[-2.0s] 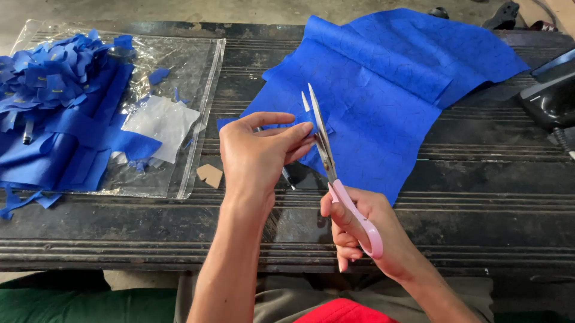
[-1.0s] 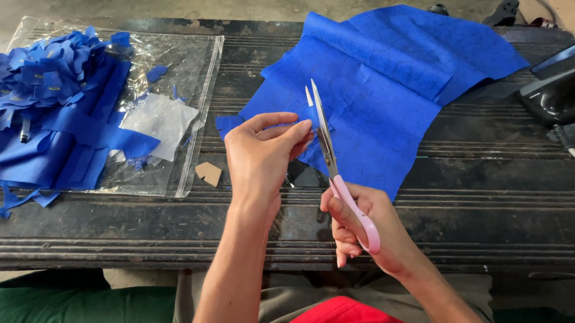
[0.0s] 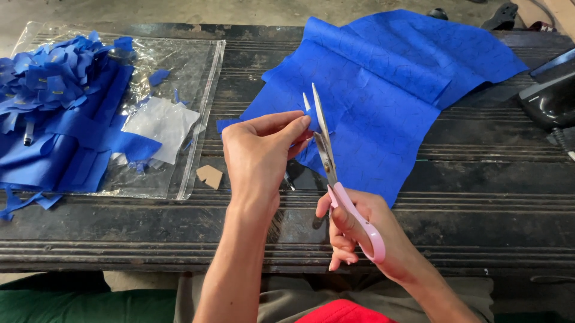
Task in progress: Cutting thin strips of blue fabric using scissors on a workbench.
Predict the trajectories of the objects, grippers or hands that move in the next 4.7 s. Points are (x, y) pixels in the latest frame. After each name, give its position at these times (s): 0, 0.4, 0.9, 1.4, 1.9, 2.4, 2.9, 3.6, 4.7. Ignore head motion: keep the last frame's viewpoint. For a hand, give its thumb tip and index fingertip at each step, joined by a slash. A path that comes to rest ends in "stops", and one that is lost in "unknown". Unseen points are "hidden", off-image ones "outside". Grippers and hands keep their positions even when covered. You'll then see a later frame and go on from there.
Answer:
pink-handled scissors: (332, 176) (333, 176) (331, 177) (330, 176) (335, 174) (365, 92) (362, 92) (380, 100) (359, 122)
left hand: (310, 117)/(307, 114) (309, 116)/(306, 113) (308, 117)/(305, 113) (305, 117)/(303, 114) (293, 115)/(289, 106) (311, 125)/(308, 126) (310, 123)/(316, 136) (309, 115)/(310, 130) (316, 129)/(300, 123)
right hand: (324, 205)/(321, 217) (326, 203)/(325, 218) (331, 205)/(326, 220) (329, 204)/(330, 221) (328, 207)/(319, 214) (325, 130)/(337, 113) (319, 135)/(334, 118) (336, 139)/(350, 130) (334, 155)/(336, 155)

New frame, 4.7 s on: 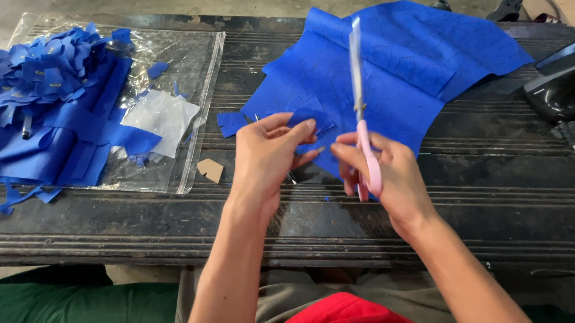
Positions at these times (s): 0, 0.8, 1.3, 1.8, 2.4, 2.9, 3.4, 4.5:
pink-handled scissors: (360, 113) (332, 154) (334, 154) (334, 155) (333, 156) (333, 156) (340, 152) (349, 150)
small blue fabric piece: (307, 120) (308, 103) (310, 103) (310, 103) (310, 104) (307, 103) (231, 113) (228, 104)
left hand: (316, 121)/(300, 115) (315, 108)/(302, 112) (318, 109)/(304, 113) (317, 108)/(306, 115) (318, 109)/(305, 117) (315, 109)/(303, 117) (237, 118)/(229, 119) (315, 113)/(301, 101)
right hand: (334, 147)/(337, 147) (320, 179)/(303, 179) (323, 176)/(304, 180) (327, 178)/(308, 183) (324, 179)/(310, 187) (330, 178)/(308, 184) (334, 175)/(317, 178) (329, 174)/(326, 176)

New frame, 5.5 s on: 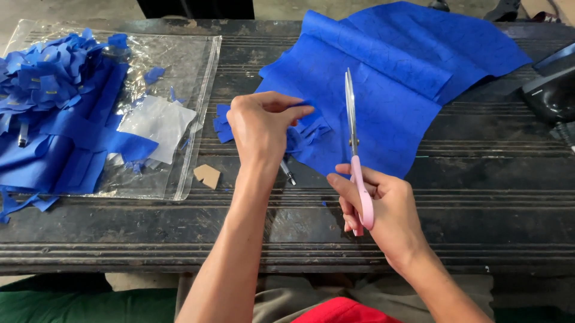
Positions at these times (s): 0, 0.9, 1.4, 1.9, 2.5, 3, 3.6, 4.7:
pink-handled scissors: (354, 151) (386, 119) (374, 126) (350, 144) (330, 163) (334, 164) stops
rectangular blue fabric piece: (302, 106) (323, 144) (318, 136) (302, 115) (303, 105) (295, 89) (311, 102) (306, 105)
left hand: (314, 107)/(305, 104) (337, 142)/(300, 156) (325, 137)/(305, 142) (306, 117)/(295, 120) (303, 115)/(303, 114) (302, 104)/(296, 104) (315, 115)/(307, 113) (311, 113)/(307, 117)
right hand: (331, 177)/(331, 174) (347, 155)/(366, 132) (341, 164)/(356, 141) (327, 180)/(332, 164) (313, 195)/(307, 184) (329, 197)/(310, 182) (334, 193)/(314, 187) (329, 196)/(315, 198)

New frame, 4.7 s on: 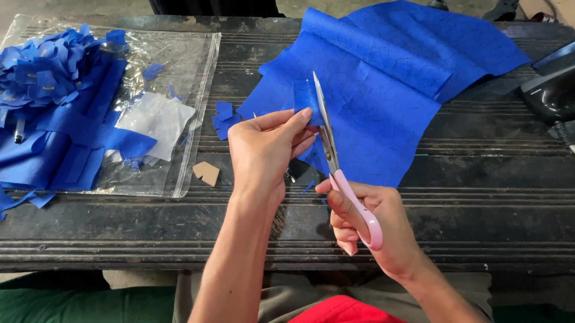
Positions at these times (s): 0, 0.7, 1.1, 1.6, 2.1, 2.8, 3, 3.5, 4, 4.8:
rectangular blue fabric piece: (307, 101) (306, 102) (306, 108) (308, 109) (308, 110) (305, 111) (301, 110) (295, 107) (304, 111) (301, 108)
left hand: (312, 109)/(308, 114) (312, 109)/(308, 114) (310, 106)/(307, 112) (312, 107)/(307, 112) (311, 108)/(306, 114) (311, 109)/(306, 116) (304, 108)/(296, 110) (303, 112)/(293, 101) (302, 114)/(302, 107) (309, 111)/(295, 114)
right hand: (330, 192)/(316, 195) (327, 193)/(316, 196) (323, 197)/(314, 193) (324, 195)/(315, 196) (324, 196)/(317, 199) (321, 199)/(317, 201) (324, 193)/(320, 193) (321, 203)/(310, 195) (325, 200)/(311, 191) (326, 198)/(310, 189)

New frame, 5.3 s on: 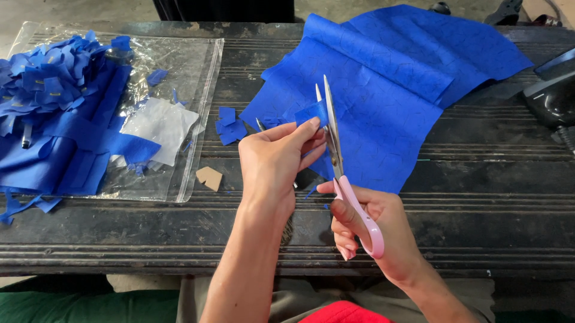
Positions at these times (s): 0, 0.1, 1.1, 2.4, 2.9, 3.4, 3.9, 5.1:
rectangular blue fabric piece: (312, 116) (312, 117) (311, 115) (311, 119) (310, 121) (300, 123) (297, 114) (311, 110)
left hand: (320, 118)/(319, 127) (320, 121)/(320, 129) (318, 116)/(316, 128) (317, 120)/(315, 130) (317, 123)/(313, 132) (307, 128)/(294, 125) (304, 124)/(293, 122) (317, 119)/(306, 122)
right hand: (331, 201)/(316, 192) (331, 202)/(316, 193) (332, 198)/(321, 198) (333, 197)/(324, 202) (331, 198)/(323, 205) (337, 194)/(326, 195) (334, 202)/(318, 194) (334, 201)/(315, 193)

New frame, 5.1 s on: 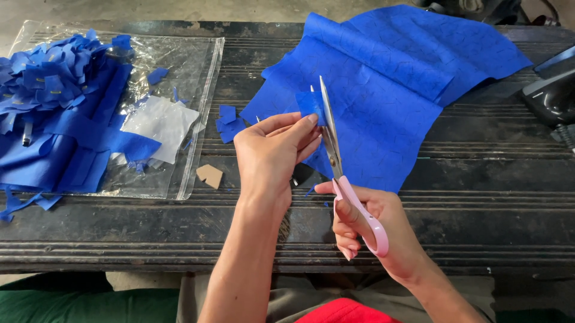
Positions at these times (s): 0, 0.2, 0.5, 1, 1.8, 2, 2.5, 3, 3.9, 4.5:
rectangular blue fabric piece: (311, 107) (311, 107) (309, 105) (308, 104) (307, 104) (307, 104) (306, 105) (303, 105) (309, 117) (310, 121)
left hand: (317, 116)/(306, 119) (318, 115)/(306, 117) (316, 114)/(307, 116) (314, 112)/(309, 117) (313, 111)/(310, 115) (313, 111)/(309, 116) (313, 113)/(308, 117) (305, 112)/(303, 112) (307, 117)/(312, 126) (307, 126)/(316, 134)
right hand: (334, 198)/(315, 191) (333, 198)/(314, 191) (333, 197)/(316, 194) (334, 196)/(317, 197) (331, 199)/(319, 200) (332, 198)/(319, 200) (328, 199)/(318, 201) (324, 202)/(318, 202) (331, 203)/(311, 195) (333, 203)/(312, 196)

